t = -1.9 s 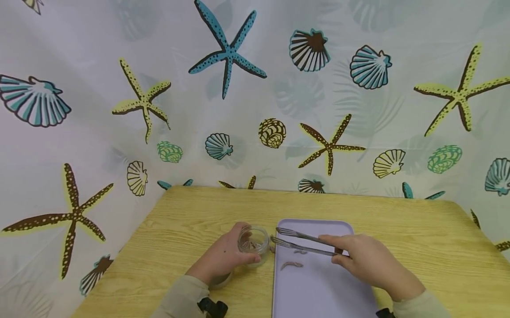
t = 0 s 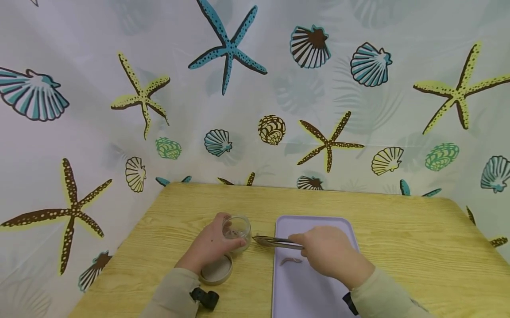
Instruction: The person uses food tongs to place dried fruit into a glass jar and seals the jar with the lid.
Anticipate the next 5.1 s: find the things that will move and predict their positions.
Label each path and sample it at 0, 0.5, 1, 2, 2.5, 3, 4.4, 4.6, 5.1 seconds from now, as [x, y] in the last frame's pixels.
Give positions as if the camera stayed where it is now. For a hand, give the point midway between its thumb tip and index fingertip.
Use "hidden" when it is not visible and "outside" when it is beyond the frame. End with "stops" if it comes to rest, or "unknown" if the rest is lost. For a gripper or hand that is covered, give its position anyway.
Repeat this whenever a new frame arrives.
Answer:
small glass jar: [237, 234] [242, 236] [251, 242] stops
metal food tongs: [290, 244] [306, 229] [306, 232] [313, 236] [334, 246] [341, 251] [327, 240] [323, 238] [308, 235]
dried fruit piece: [263, 241] [267, 218] [263, 220] hidden hidden hidden hidden hidden hidden
short dried fruit strip: [300, 248] [300, 248] [300, 248] [300, 248] [300, 248] [301, 246] [284, 229] [279, 227] [263, 225]
left hand: [228, 219] [232, 222] [240, 227] stops
right hand: [279, 238] [289, 225] [289, 228] [294, 231] [315, 241] [322, 245] [310, 236] [306, 234] [292, 231]

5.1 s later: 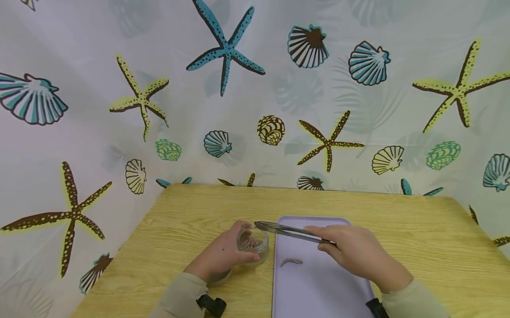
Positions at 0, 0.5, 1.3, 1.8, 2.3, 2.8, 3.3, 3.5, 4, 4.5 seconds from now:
metal food tongs: [308, 235] [304, 236] [328, 247] [336, 258] [337, 260] [336, 257] [331, 249] [327, 244] [315, 235] [308, 235]
long curved dried fruit strip: [291, 261] [291, 261] [291, 261] [291, 261] [291, 258] [289, 254] [286, 243] [280, 238] [266, 229] [255, 235]
right hand: [292, 231] [288, 231] [311, 242] [320, 250] [321, 252] [319, 250] [316, 243] [311, 240] [300, 232] [293, 231]

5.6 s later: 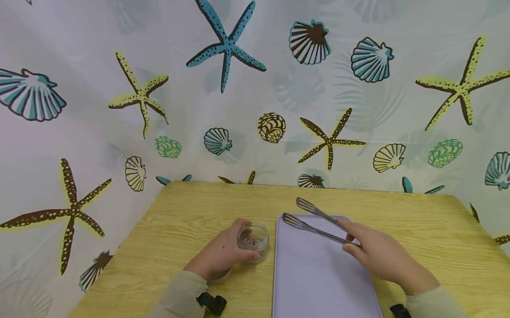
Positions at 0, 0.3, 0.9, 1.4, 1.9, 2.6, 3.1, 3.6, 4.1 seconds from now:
metal food tongs: [335, 230] [350, 228] [381, 231] [391, 237] [392, 247] stops
right hand: [317, 225] [333, 224] [360, 226] [369, 232] [366, 240] [339, 230] [294, 225] [264, 224] [249, 232]

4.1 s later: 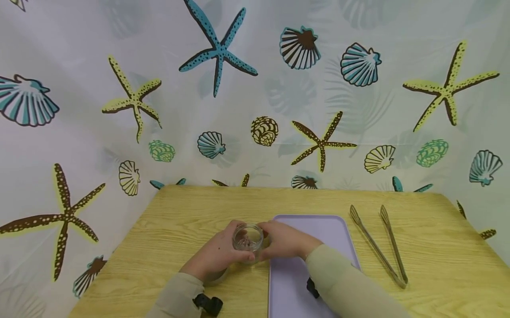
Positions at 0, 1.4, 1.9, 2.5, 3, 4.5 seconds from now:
small glass jar: [249, 244] [249, 244] [248, 242] [254, 237] [256, 235] [259, 236]
round jar lid: [215, 279] [215, 264] [221, 251] [238, 234] [242, 234] [245, 234]
left hand: [239, 229] [209, 254] [215, 238] [232, 225] [237, 224] [237, 220]

